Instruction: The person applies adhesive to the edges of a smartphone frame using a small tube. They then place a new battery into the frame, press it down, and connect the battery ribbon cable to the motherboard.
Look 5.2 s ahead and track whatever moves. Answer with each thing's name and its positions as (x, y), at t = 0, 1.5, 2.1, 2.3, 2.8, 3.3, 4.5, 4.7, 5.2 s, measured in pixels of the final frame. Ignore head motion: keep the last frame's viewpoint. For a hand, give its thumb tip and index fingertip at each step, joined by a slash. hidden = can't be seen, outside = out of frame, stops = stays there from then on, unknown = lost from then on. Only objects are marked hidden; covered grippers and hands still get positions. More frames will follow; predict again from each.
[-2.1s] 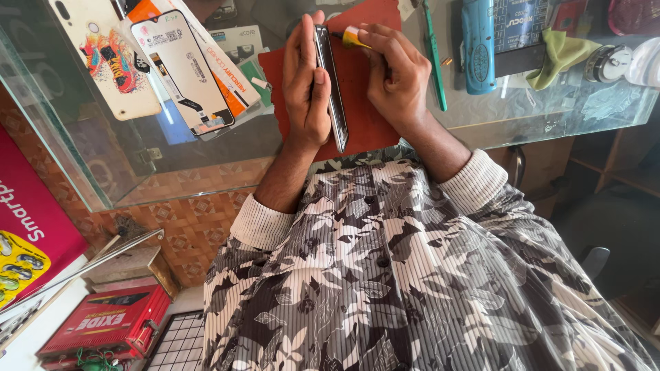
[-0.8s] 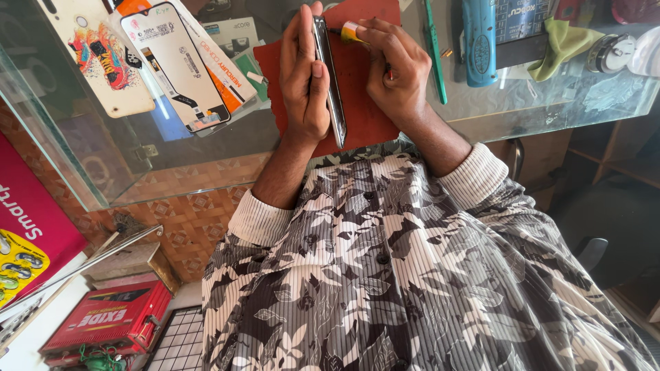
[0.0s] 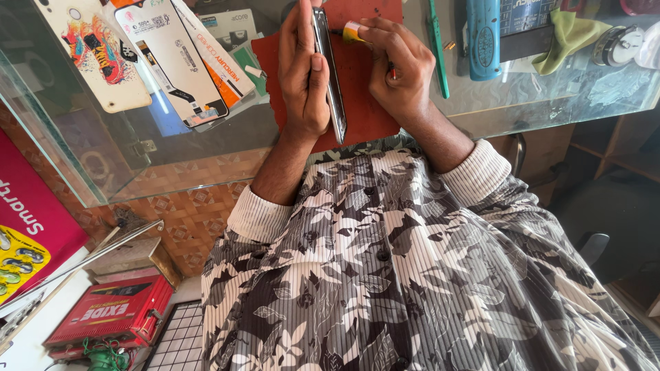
smartphone frame: (330, 75) (318, 60) stops
yellow adhesive tube: (360, 35) (373, 11) (365, 33) (364, 29) (364, 32) (363, 37) (365, 53) (365, 56) (365, 64)
left hand: (315, 58)/(308, 4) (302, 39)/outside (308, 37)/outside stops
right hand: (379, 39)/(365, 31) (375, 15)/(377, 1) (365, 34)/(363, 21) (363, 30)/(361, 19) (362, 34)/(361, 21) (362, 37)/(362, 27) (367, 53)/(365, 46) (367, 55)/(367, 50) (368, 62)/(366, 54)

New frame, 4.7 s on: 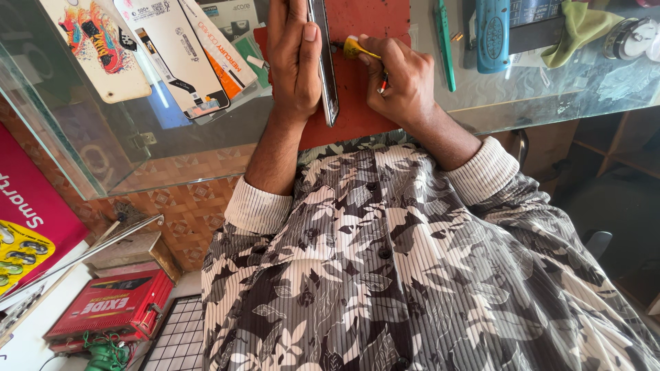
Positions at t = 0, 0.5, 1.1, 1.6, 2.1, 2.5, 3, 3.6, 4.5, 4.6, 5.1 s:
smartphone frame: (325, 55) (323, 55) (324, 55) (325, 56) (324, 55) (324, 55) (323, 55) (322, 55) (317, 54) (308, 53) (279, 36)
yellow adhesive tube: (367, 53) (367, 61) (368, 70) (369, 78) (370, 86) (371, 93) (371, 100) (370, 107) (392, 100) (404, 85) (408, 53)
left hand: (308, 30)/outside (307, 31)/outside (307, 32)/outside (307, 33)/outside (307, 32)/outside (307, 32)/outside (306, 33)/outside (305, 30)/(317, 14) (296, 27)/outside (284, 23)/outside (276, 68)/(249, 53)
right hand: (369, 52)/(369, 46) (370, 59)/(367, 51) (371, 69)/(369, 61) (374, 78)/(370, 69) (376, 84)/(369, 76) (378, 91)/(368, 80) (379, 98)/(367, 87) (387, 111)/(370, 97) (395, 108)/(391, 94) (404, 90)/(401, 76) (403, 55)/(408, 42)

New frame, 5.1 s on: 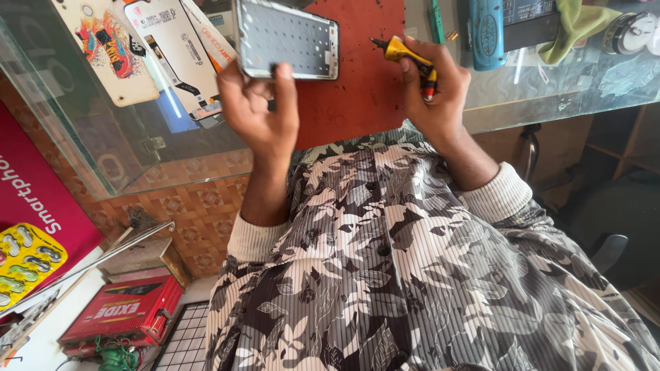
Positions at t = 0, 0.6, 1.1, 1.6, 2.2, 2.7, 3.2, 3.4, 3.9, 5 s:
smartphone frame: (286, 41) (314, 61) (315, 62) (317, 61) (316, 61) (316, 61) (318, 62) (319, 62) (305, 59) (335, 90)
yellow adhesive tube: (411, 56) (376, 40) (374, 42) (374, 46) (376, 60) (376, 69) (379, 81) (380, 84) (431, 45) (445, 36)
left hand: (283, 72)/(258, 58) (322, 100)/(301, 91) (324, 102)/(303, 92) (327, 102)/(304, 94) (326, 101)/(305, 94) (327, 102)/(306, 94) (329, 103)/(308, 97) (331, 103)/(310, 99) (306, 100)/(284, 86) (276, 62)/(325, 71)
right hand: (406, 58)/(411, 45) (379, 42)/(375, 26) (377, 43)/(373, 29) (378, 50)/(373, 34) (382, 62)/(374, 48) (383, 74)/(375, 58) (386, 84)/(380, 73) (385, 84)/(379, 75) (434, 54)/(427, 48) (451, 43)/(445, 26)

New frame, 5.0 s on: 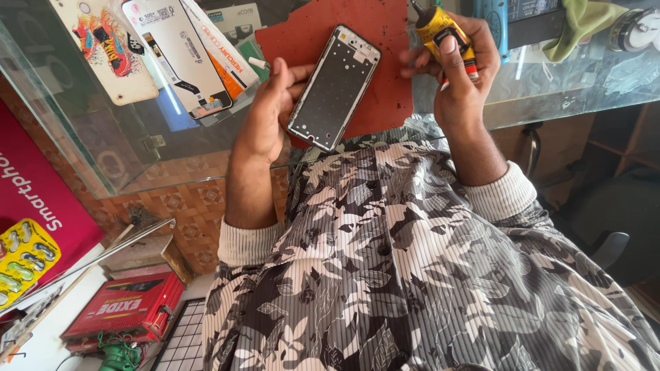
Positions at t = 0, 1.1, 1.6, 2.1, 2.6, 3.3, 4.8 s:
smartphone frame: (334, 89) (334, 52) (343, 50) stops
yellow adhesive tube: (443, 33) (390, 19) (380, 8) (379, 10) (380, 15) (462, 13) (382, 22)
left hand: (274, 61)/(323, 70) (326, 65)/(321, 40) (338, 64)/(328, 13) (341, 66)/(332, 14) (343, 66)/(333, 14) (340, 67)/(331, 15) (343, 64)/(325, 9)
right hand: (450, 40)/(443, 22) (389, 24)/(392, 4) (380, 12)/outside (377, 15)/outside (381, 19)/(382, 1) outside (384, 23)/(384, 12)

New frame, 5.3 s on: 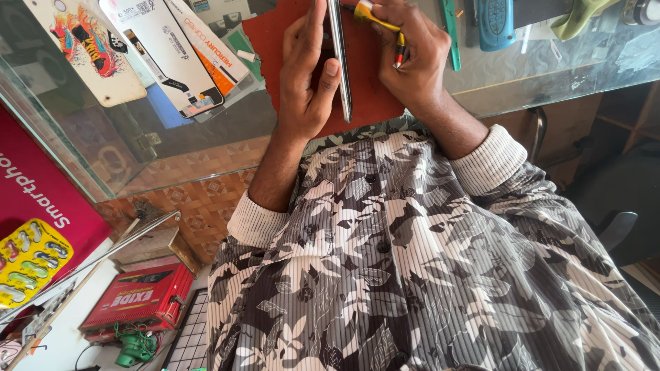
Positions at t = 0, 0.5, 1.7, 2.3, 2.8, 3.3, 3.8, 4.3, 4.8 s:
yellow adhesive tube: (379, 22) (380, 30) (385, 55) (385, 67) (386, 77) (386, 84) (387, 93) (389, 99) (402, 100)
left hand: (339, 64)/(319, 7) (338, 64)/(320, 5) (338, 64)/(320, 8) (339, 63)/(321, 8) (338, 62)/(320, 7) (337, 59)/(320, 6) (334, 59)/(319, 5) (335, 57)/(320, 4) (313, 61)/(304, 7)
right hand: (384, 22)/(380, 9) (386, 30)/(379, 17) (394, 54)/(384, 44) (394, 66)/(384, 57) (393, 74)/(386, 69) (394, 81)/(386, 75) (400, 94)/(386, 83) (403, 102)/(386, 90) (399, 98)/(399, 93)

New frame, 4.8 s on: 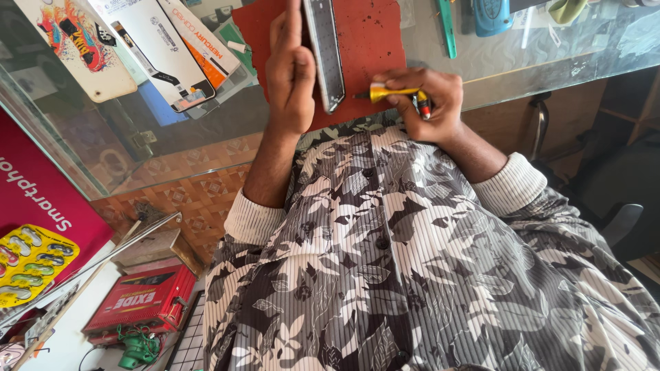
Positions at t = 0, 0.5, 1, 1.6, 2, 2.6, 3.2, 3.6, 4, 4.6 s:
smartphone frame: (324, 43) (318, 44) (321, 47) (321, 47) (314, 48) (315, 46) (310, 44) (300, 42) (305, 45) (306, 45)
yellow adhesive tube: (394, 93) (385, 92) (379, 94) (382, 95) (392, 91) (384, 90) (422, 37) (397, 87) (391, 91) (390, 92)
left hand: (303, 55)/(292, 1) (268, 66)/(287, 7) (276, 73)/(291, 11) (278, 72)/(290, 12) (265, 56)/(287, 8) (269, 58)/(288, 10) (248, 45)/(278, 13) (256, 78)/(255, 22) (268, 91)/(262, 29) (267, 92)/(262, 27)
right hand: (392, 91)/(391, 86) (389, 90)/(384, 82) (389, 95)/(378, 83) (391, 95)/(379, 85) (393, 86)/(389, 82) (391, 90)/(381, 80) (422, 42)/(424, 32) (397, 87)/(396, 79) (395, 90)/(392, 84) (398, 91)/(392, 84)

